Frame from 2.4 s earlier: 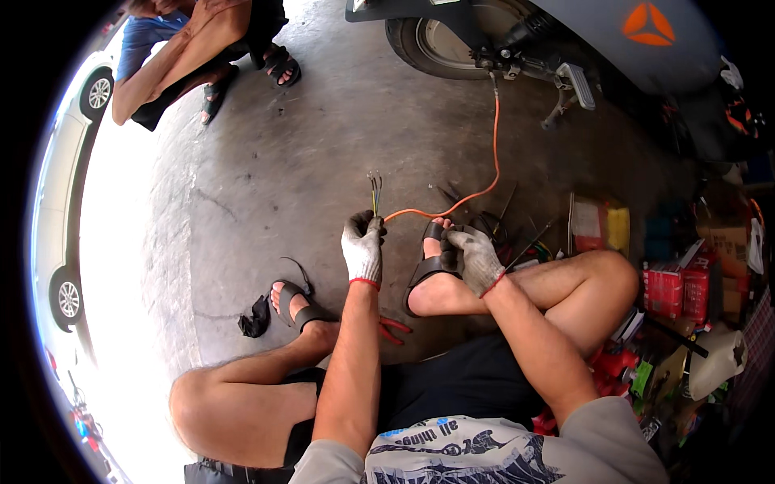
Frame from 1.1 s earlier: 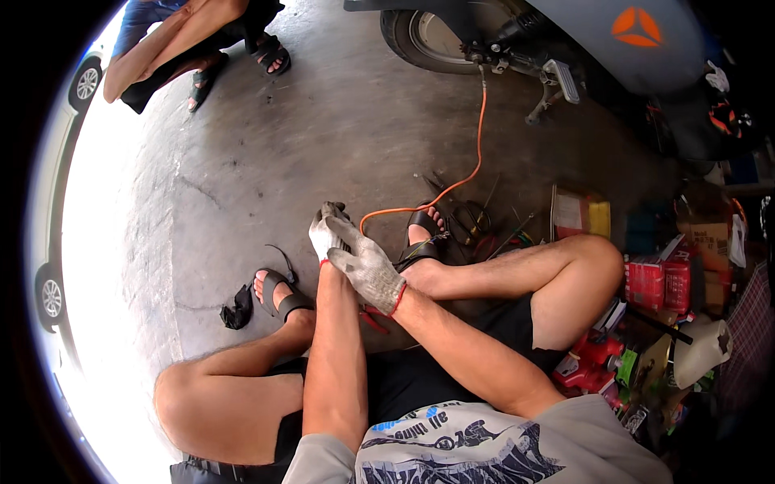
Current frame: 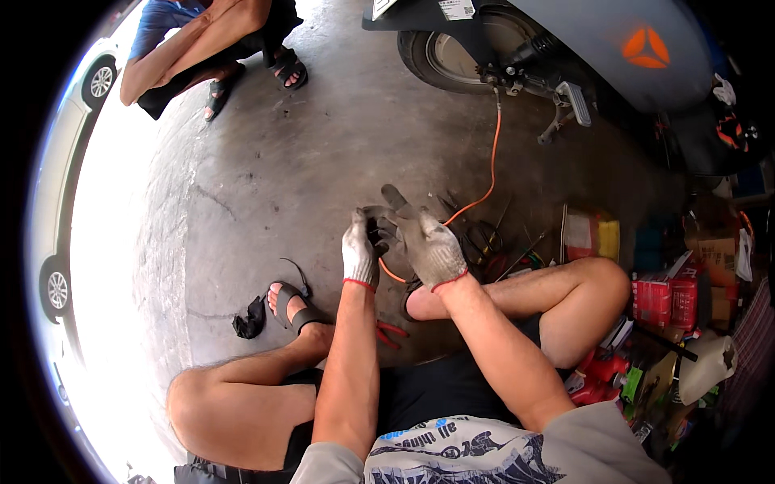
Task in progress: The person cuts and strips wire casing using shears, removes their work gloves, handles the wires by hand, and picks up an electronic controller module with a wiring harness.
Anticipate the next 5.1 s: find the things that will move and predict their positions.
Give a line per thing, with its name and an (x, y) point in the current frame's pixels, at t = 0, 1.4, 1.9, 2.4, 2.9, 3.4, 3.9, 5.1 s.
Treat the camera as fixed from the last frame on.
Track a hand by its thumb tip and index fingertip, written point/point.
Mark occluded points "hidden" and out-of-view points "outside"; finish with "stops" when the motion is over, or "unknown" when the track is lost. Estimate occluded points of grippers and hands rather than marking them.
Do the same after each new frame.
orange cable with colored wire ends: (463, 209) (468, 209) (477, 205) (479, 206) (483, 196) (500, 150) (496, 138) (382, 236)
dirty white work glove with red cuff: hidden (382, 237) (404, 210) (426, 216) (425, 211) (445, 228) (437, 229) hidden
left hand: (368, 209)/(383, 214) (338, 209)/(353, 208) (328, 204)/(357, 200) (372, 202)/(401, 192) (376, 204)/(406, 191) (413, 218)/(432, 203) (409, 212)/(429, 204) (437, 217)/(444, 198)
right hand: (408, 219)/(391, 206) (394, 247)/(400, 234) (417, 202)/(418, 192) (417, 200)/(419, 200) (417, 193)/(420, 195) (432, 196)/(435, 199) (432, 204)/(435, 204) (447, 176)/(452, 182)

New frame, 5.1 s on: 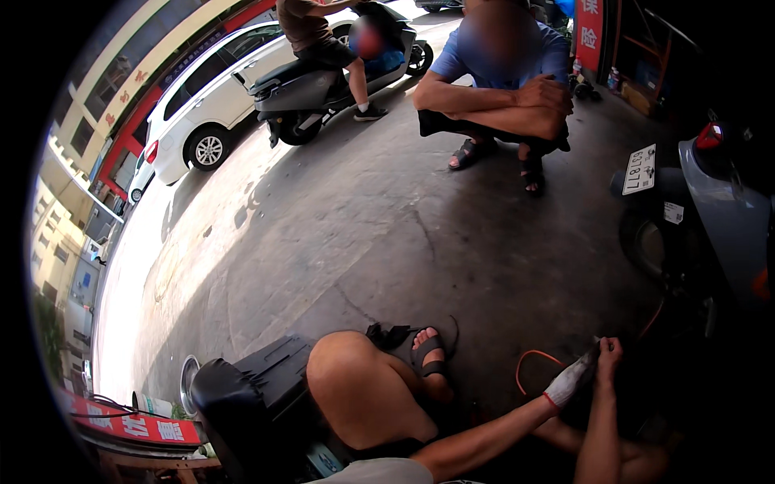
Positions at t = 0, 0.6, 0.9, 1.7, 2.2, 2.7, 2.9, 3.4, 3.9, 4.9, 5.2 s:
orange cable with colored wire ends: (539, 353) (529, 353) (541, 354) (621, 363) (532, 362) (537, 361) (539, 361) (545, 360) (556, 365) (576, 374) (572, 372)
dirty white work glove with red cuff: hidden (570, 373) (595, 364) (578, 363) hidden hidden hidden hidden hidden (602, 321) (597, 330)
left hand: (584, 363)/(595, 353) (573, 353)/(574, 340) (582, 368)/(587, 349) (575, 347)/(578, 350) (536, 301)/(533, 285) (276, 255)/(295, 252) (306, 239)/(330, 231) (555, 282)/(550, 280) (555, 319)/(557, 319) (558, 340)/(566, 335) (533, 342)/(539, 337)
right hand: (602, 338)/(602, 345) (578, 348)/(573, 351) (612, 340)/(607, 341) (588, 347)/(588, 348) (540, 277)/(539, 282) (503, 256)/(497, 258) (503, 255)/(496, 261) (566, 278)/(560, 277) (571, 327)/(567, 327) (614, 299)/(615, 298) (620, 310)/(619, 310)

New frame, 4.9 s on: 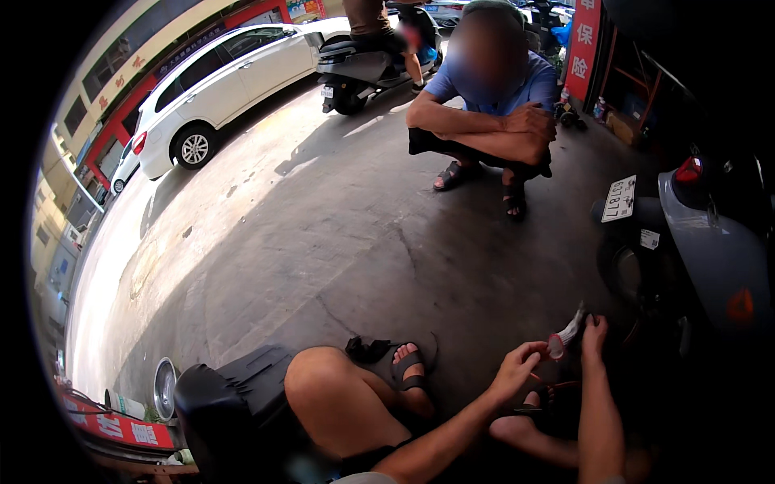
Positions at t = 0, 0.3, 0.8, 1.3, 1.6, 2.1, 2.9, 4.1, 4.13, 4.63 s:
orange cable with colored wire ends: (555, 385) (550, 384) (561, 382) (566, 382) (575, 383) (601, 377) stops
left hand: (537, 353)/(544, 349) (511, 356)/(516, 351) (508, 363)/(510, 360) (511, 407)/(519, 402) (521, 407)/(523, 402) (537, 387)/(535, 385) (541, 398)/(542, 397) stops
right hand: (589, 316)/(589, 315) (594, 326)/(593, 326) (591, 348)/(594, 343) (541, 415)/(542, 406) (554, 391)/(554, 391) (564, 384)/(567, 379) (556, 389)/(559, 388) (556, 394)/(559, 390) (555, 395)/(558, 391) (567, 390)/(570, 386)

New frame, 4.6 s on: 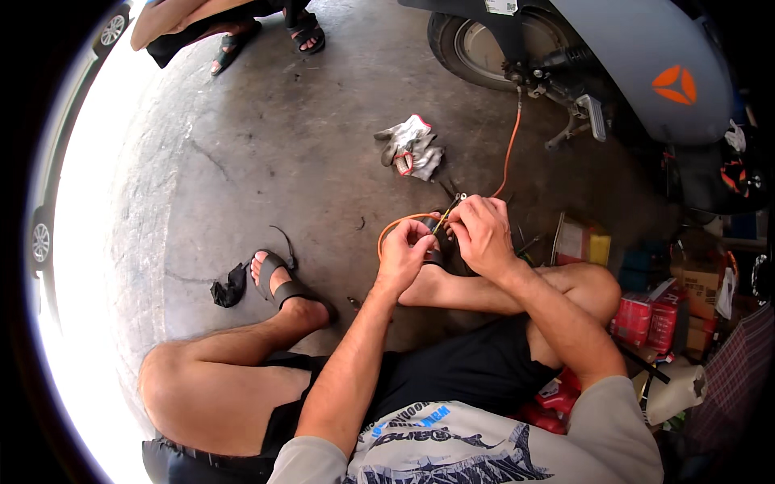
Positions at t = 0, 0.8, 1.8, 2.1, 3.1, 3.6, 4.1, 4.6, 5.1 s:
orange cable with colored wire ends: (494, 195) (479, 205) (469, 205) stops
right hand: (457, 222)/(458, 218) (442, 209)/(436, 220) (436, 229)/(436, 229) (442, 231)/(446, 229) (437, 237)/(435, 241) (442, 234)/(447, 231) (443, 236)/(447, 232) (455, 226)/(451, 230) (441, 240)/(438, 248)

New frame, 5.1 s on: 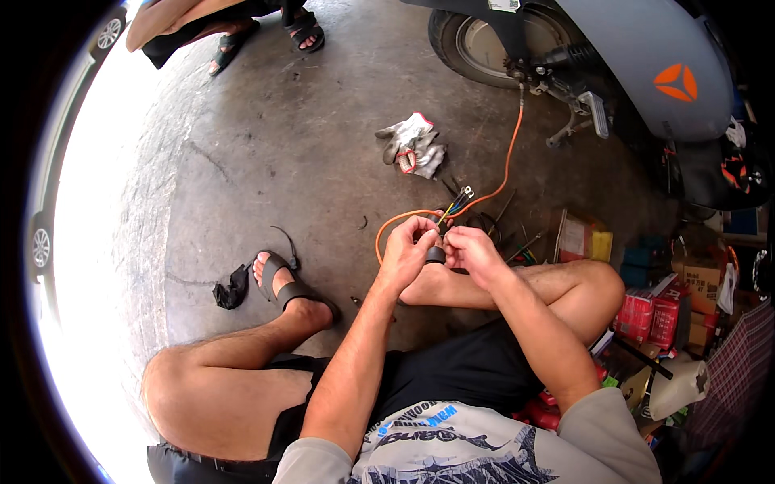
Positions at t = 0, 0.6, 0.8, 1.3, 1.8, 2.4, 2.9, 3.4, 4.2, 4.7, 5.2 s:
right hand: (445, 239)/(442, 247) (445, 231)/(448, 231) (445, 232)/(448, 232) (446, 233)/(446, 233) (452, 232)/(454, 227) (451, 235)/(454, 231) (458, 228)/(461, 228) (452, 232)/(457, 240) (452, 236)/(456, 244) (455, 235)/(458, 230) (461, 222)/(463, 225)

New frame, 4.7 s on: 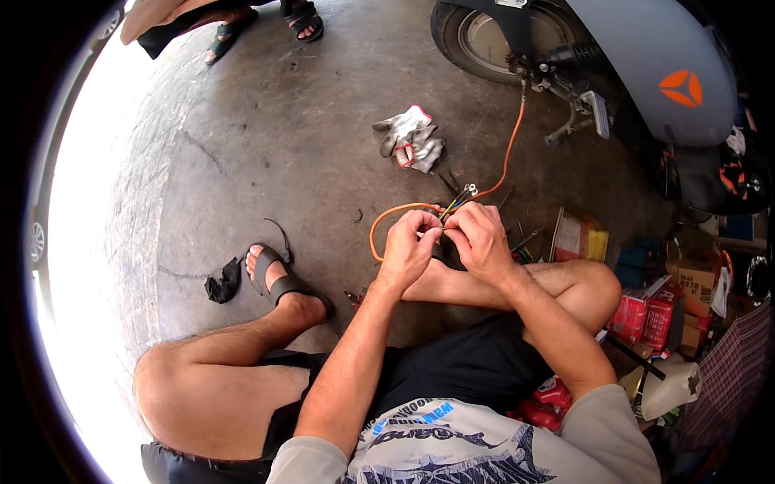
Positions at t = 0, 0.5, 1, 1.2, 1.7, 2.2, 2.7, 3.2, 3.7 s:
right hand: (453, 231)/(456, 225) (459, 218)/(461, 221) (449, 234)/(452, 232) (452, 233)/(452, 234) (452, 231)/(454, 225) (454, 229)/(454, 227) (451, 232)/(457, 233) (454, 237)/(454, 228) (456, 235)/(457, 246)

